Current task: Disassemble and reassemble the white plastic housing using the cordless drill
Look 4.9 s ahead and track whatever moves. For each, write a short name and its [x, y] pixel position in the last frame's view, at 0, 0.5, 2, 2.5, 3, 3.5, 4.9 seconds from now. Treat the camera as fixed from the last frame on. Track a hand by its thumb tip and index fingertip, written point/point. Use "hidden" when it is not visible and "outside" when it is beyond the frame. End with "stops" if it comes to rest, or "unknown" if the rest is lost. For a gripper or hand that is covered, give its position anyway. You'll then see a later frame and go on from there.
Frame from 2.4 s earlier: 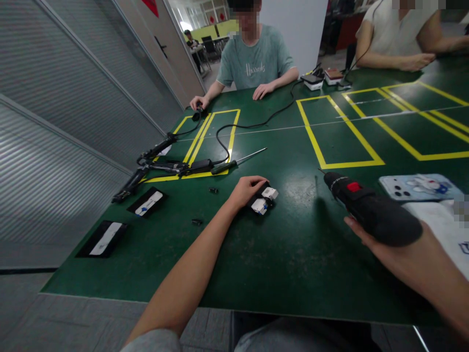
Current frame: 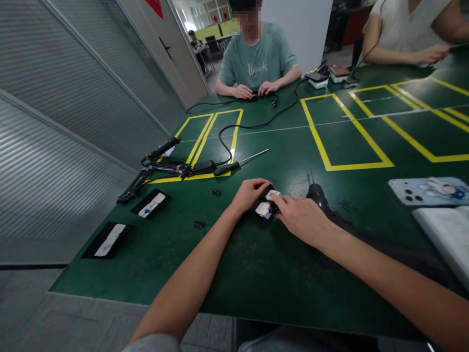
white plastic housing on black base: [267, 204] [273, 207] [275, 206] [277, 205] [278, 205] [277, 205] [280, 211]
left hand: [270, 185]/[274, 186] [272, 185]/[276, 189] [277, 193]/[283, 191] [275, 193]/[280, 188] [277, 203]/[275, 201] [278, 200]/[275, 198] [277, 208]/[281, 205]
right hand: [279, 215]/[271, 197] [281, 210]/[275, 205] [290, 205]/[274, 196] [286, 204]/[277, 199] [286, 203]/[277, 196] [287, 204]/[275, 192] [285, 206]/[284, 209]

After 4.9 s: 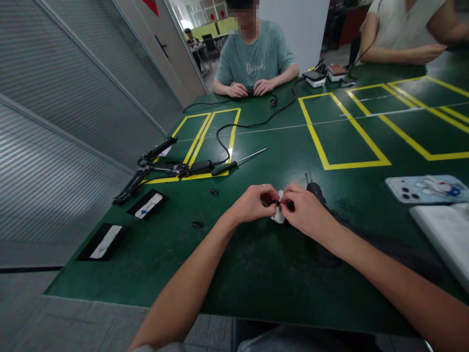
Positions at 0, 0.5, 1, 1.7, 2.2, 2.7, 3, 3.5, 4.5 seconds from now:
small black clip: [276, 202] [274, 202] [270, 198] [272, 196] [269, 196] [271, 196] [270, 196] [267, 195] [207, 210]
left hand: [275, 207]/[279, 204] [274, 207]/[279, 203] [270, 201]/[276, 198] [272, 200]/[276, 196] [271, 198]/[271, 197] [268, 197]/[272, 195] [266, 197]/[273, 194] [265, 196]/[268, 194] [208, 209]/[209, 203]

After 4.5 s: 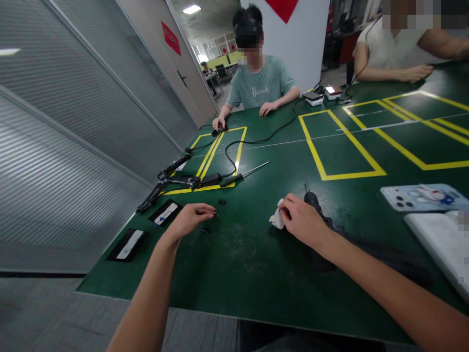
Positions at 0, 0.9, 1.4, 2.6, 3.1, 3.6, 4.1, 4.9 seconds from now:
white plastic housing on black base: [278, 216] [278, 216] [280, 218] [268, 205] [233, 203] [196, 193] [172, 186] [193, 192]
left hand: [216, 216]/[217, 211] [219, 209]/[218, 210] [281, 217]/[282, 217] [266, 209]/[267, 201] [232, 203]/[231, 198] unknown
right hand: [283, 210]/[282, 213] [283, 211]/[281, 213] [284, 212]/[277, 207] [273, 225]/[279, 186] [267, 231]/[271, 188] [278, 227]/[277, 198] [281, 224]/[276, 203] [281, 224]/[276, 208]

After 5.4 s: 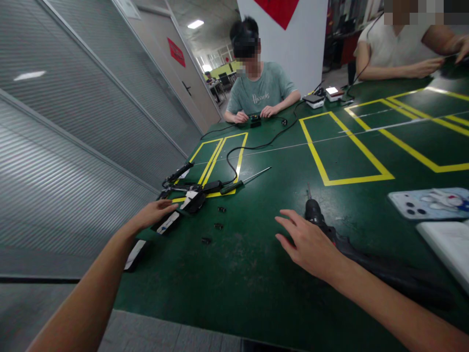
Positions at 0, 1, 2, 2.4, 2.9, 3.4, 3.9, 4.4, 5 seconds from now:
white plastic housing on black base: [193, 202] [192, 197] [273, 215] [273, 213] [277, 214] [277, 212] [277, 214] [245, 208] [274, 215]
left hand: [178, 206]/[173, 204] [205, 203]/[194, 185] [268, 204]/[270, 197] [269, 198]/[269, 193] [274, 198]/[274, 193] [270, 196]/[271, 192] [273, 198]/[274, 193] [247, 199]/[248, 198] [268, 200]/[274, 205]
right hand: [280, 235]/[276, 219] [276, 236]/[269, 217] [281, 214]/[279, 199] [281, 213]/[282, 202] [282, 216]/[284, 204] [283, 213]/[288, 202] [281, 217]/[285, 205] [275, 227]/[275, 201] [279, 214]/[277, 206]

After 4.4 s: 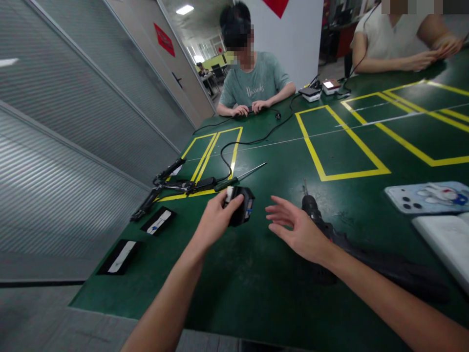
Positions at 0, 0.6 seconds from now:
white plastic housing on black base: [239, 205] [270, 213]
left hand: [241, 196]/[242, 195] [263, 197]/[269, 202]
right hand: [270, 225]/[271, 197] [275, 211]/[273, 203]

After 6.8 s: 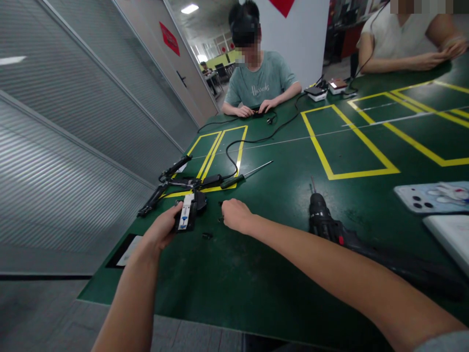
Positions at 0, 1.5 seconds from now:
small black clip: [221, 220] [269, 201]
white plastic housing on black base: [185, 213] [268, 212]
left hand: [188, 205]/[194, 207] [261, 192]/[277, 201]
right hand: [223, 217]/[226, 213] [274, 204]/[271, 200]

